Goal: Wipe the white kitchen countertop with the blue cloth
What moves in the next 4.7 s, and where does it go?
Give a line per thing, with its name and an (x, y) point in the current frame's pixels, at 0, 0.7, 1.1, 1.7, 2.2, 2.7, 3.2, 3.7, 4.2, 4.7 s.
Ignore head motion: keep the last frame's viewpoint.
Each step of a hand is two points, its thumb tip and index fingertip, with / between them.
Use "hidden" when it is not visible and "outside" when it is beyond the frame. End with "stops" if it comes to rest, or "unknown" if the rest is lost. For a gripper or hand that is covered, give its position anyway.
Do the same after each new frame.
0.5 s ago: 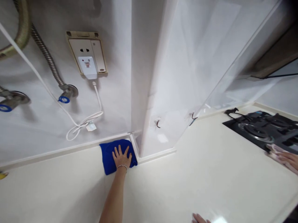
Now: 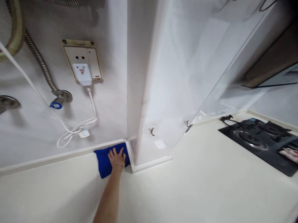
blue cloth: (112, 159) (121, 203) outside outside outside outside outside outside outside outside
left hand: (123, 153)/(122, 148) (134, 207)/(131, 190) outside outside/(119, 218) (120, 221)/(123, 215) outside outside outside outside outside/(165, 205)

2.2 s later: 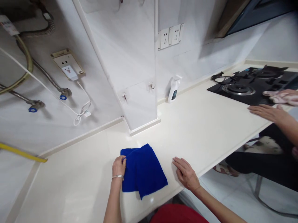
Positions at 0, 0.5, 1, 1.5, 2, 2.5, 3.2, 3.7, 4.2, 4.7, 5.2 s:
blue cloth: (142, 170) (142, 167) (142, 167) (139, 167) (140, 167) (148, 162) (164, 134) (129, 152) (91, 202) (134, 206) (171, 167)
left hand: (124, 158)/(126, 156) (127, 169)/(126, 175) (126, 181)/(125, 187) (145, 165)/(142, 157) (156, 183)/(159, 182) (159, 159)/(153, 147) (174, 132)/(170, 124) (136, 146)/(133, 140) (99, 185)/(91, 182) (144, 194)/(134, 183) (187, 167)/(177, 154)
right hand: (179, 169)/(172, 162) (180, 169)/(173, 162) (180, 170)/(173, 162) (180, 170)/(173, 162) (181, 169)/(174, 162) (181, 169)/(173, 161) (182, 170)/(178, 168) (182, 170)/(180, 170) (182, 171)/(180, 171) (182, 173)/(180, 173) (189, 168)/(186, 168)

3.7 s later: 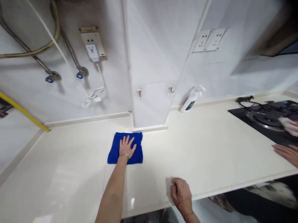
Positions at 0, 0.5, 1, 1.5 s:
blue cloth: (126, 148) (78, 183) (116, 202) (164, 178)
left hand: (135, 145)/(133, 138) (89, 170)/(83, 164) (129, 194)/(122, 180) (182, 184)/(175, 167)
right hand: (175, 185)/(173, 185) (175, 187)/(173, 185) (174, 189)/(171, 187) (184, 186)/(181, 185)

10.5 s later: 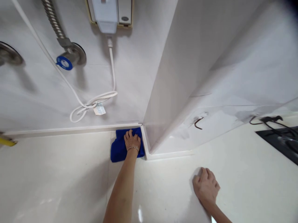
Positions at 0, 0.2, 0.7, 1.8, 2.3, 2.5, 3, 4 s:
blue cloth: (128, 145) (127, 146) (99, 153) (122, 151) (132, 148) (134, 147) (132, 145) (136, 170)
left hand: (137, 137)/(137, 137) (137, 139)/(136, 136) (109, 143)/(105, 136) (133, 144)/(131, 138) (141, 140)/(139, 135) (144, 138)/(143, 132) (143, 138)/(143, 134) (148, 161)/(145, 153)

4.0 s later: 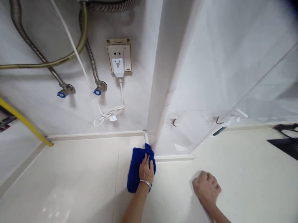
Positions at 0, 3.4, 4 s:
blue cloth: (141, 168) (154, 142) (158, 58)
left hand: (150, 160)/(149, 154) (153, 131)/(154, 127) (166, 10)/(166, 8)

